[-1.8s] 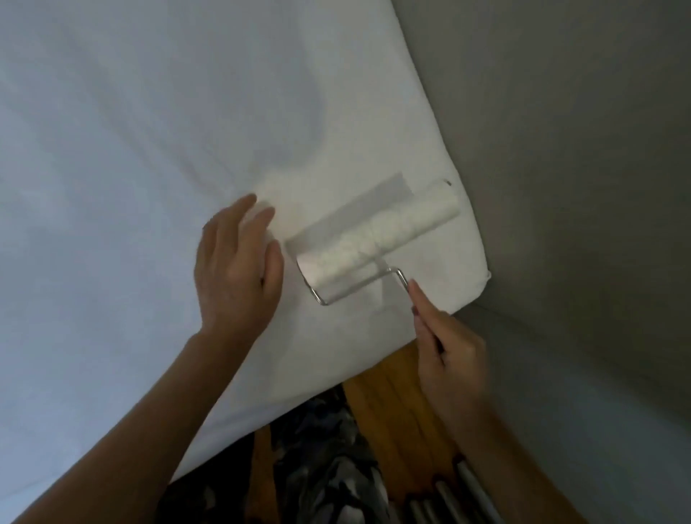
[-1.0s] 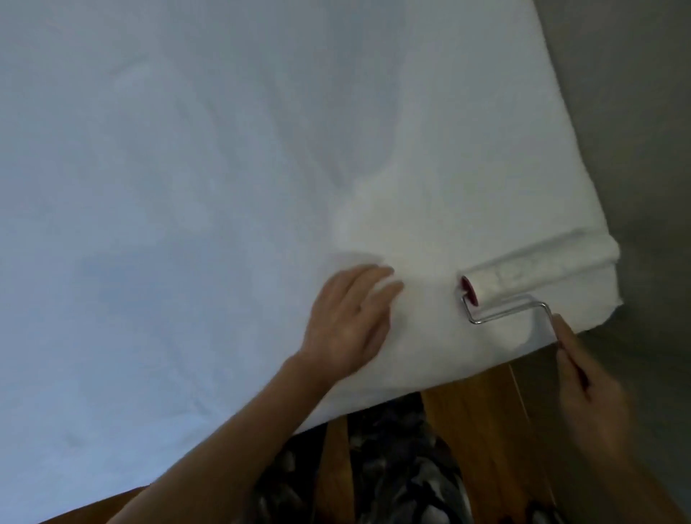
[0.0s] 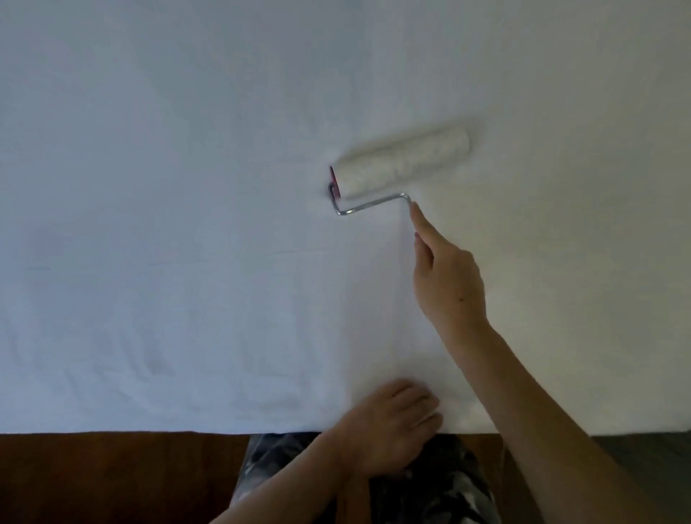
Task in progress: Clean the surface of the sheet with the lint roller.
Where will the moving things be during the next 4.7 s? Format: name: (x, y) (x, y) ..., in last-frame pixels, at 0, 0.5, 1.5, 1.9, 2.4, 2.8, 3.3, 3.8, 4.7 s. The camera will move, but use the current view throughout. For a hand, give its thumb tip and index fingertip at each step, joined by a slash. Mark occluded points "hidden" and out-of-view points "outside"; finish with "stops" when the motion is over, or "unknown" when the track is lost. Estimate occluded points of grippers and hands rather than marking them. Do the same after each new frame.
lint roller with pink handle: (402, 161) (417, 287) (107, 354) (206, 481) hidden hidden hidden hidden outside
left hand: (427, 421)/(430, 408) (228, 302)/(212, 267) (202, 503)/(192, 488) outside outside unknown
right hand: (420, 235)/(413, 198) (435, 370)/(435, 328) (163, 409)/(147, 372) outside/(252, 503) unknown

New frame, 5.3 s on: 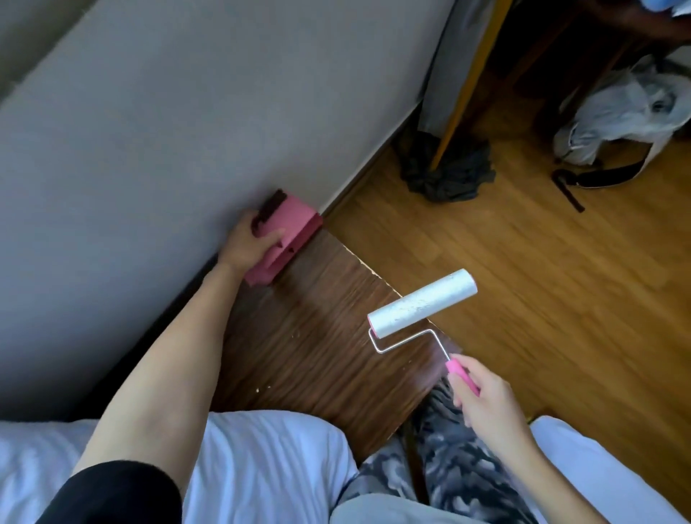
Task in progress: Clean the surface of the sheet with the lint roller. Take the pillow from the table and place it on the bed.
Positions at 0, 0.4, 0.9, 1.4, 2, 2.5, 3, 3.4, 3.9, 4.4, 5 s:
lint roller with pink handle: (422, 304) (421, 306) (435, 310) (429, 405) (447, 447) (405, 400) (316, 319) (280, 278) (281, 258) (289, 267) (289, 267)
pink plastic roller cover: (283, 238) (325, 295) (335, 319) (275, 283) (383, 413) (385, 415) (279, 290) (263, 241) (257, 229) stops
left hand: (285, 231)/(263, 217) (332, 294)/(306, 268) (352, 327)/(312, 291) (286, 283)/(257, 268) (470, 468)/(316, 345) (433, 411)/(332, 356) (308, 304)/(236, 261) (278, 266)/(234, 220) (273, 258)/(248, 218) (289, 313)/(262, 274) outside
right hand: (451, 371)/(443, 358) (442, 368)/(433, 359) (481, 362)/(468, 354) (521, 382)/(517, 374) (551, 414)/(514, 373) (497, 386)/(493, 372) (337, 326)/(347, 343) (284, 282)/(285, 294) (288, 262)/(298, 259) (325, 288)/(330, 279) (394, 453)/(384, 417)

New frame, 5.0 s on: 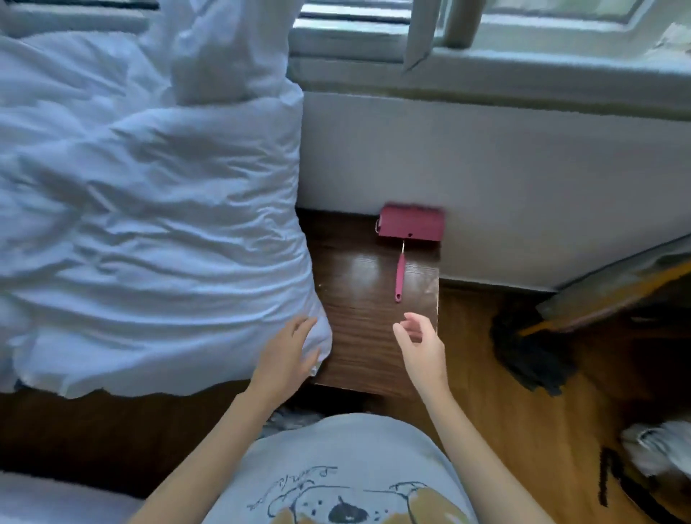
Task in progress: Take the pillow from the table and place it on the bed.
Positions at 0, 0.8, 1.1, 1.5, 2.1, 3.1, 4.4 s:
left hand: (317, 347)/(313, 317) outside outside outside outside outside outside
right hand: (396, 325)/(403, 316) (17, 364)/(38, 328) outside outside outside outside outside

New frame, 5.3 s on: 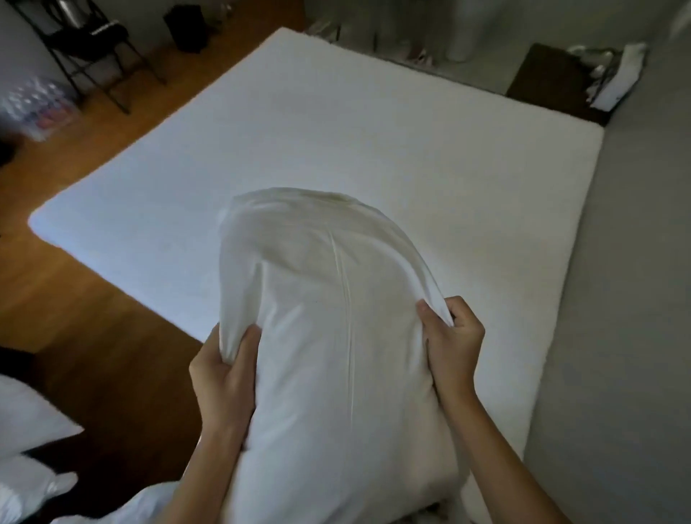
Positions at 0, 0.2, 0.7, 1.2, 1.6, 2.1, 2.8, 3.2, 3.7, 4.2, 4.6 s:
white pillow: (340, 367) (432, 334) (526, 347) (484, 355) (485, 352) (495, 349) (505, 352) (510, 346) (509, 346) (466, 293) (382, 292)
left hand: (259, 326)/(246, 364) (388, 264)/(379, 284) (500, 256)/(488, 266) (448, 335)/(426, 321) (449, 325)/(427, 312) (462, 310)/(447, 296) (466, 315)/(453, 299) (518, 278)/(516, 260) (498, 299)/(487, 274) (444, 240)/(439, 230) (384, 255)/(365, 243)
right hand: (420, 302)/(448, 329) (542, 284)/(556, 315) (651, 293)/(648, 315) (514, 360)/(529, 367) (523, 360)/(558, 373) (536, 345)/(548, 339) (556, 360)/(577, 362) (533, 285)/(546, 271) (547, 330)/(574, 347) (447, 270)/(455, 268) (428, 279)/(443, 276)

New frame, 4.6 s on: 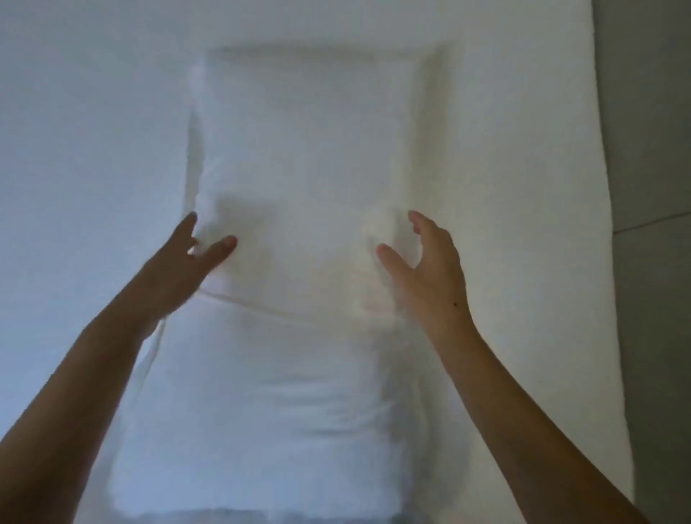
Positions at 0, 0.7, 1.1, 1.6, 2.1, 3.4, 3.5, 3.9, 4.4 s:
white pillow: (297, 286) (366, 266) (568, 286) (555, 284) (606, 229) (591, 251) (579, 251) (578, 263) (581, 283)
left hand: (244, 232)/(202, 210) (278, 253)/(265, 243) (504, 281)/(452, 263) (476, 266)/(459, 259) (518, 225)/(472, 230) (439, 429)/(431, 434) (438, 446)/(436, 461) (434, 454)/(428, 452) (420, 454)/(410, 452)
right hand: (377, 241)/(405, 211) (436, 251)/(453, 214) outside (684, 265)/(690, 251) outside outside outside outside outside

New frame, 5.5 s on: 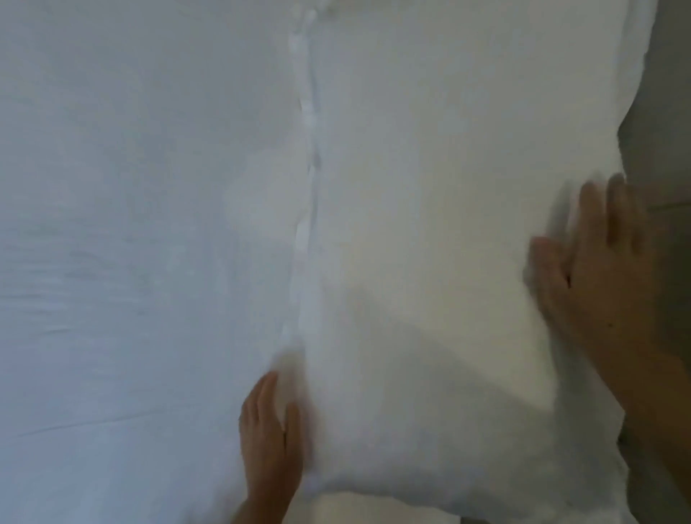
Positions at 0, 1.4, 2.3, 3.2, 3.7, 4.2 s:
left hand: (296, 388)/(284, 366) (127, 445)/(122, 400) unknown
right hand: (542, 236)/(589, 189) (461, 339)/(497, 276) unknown

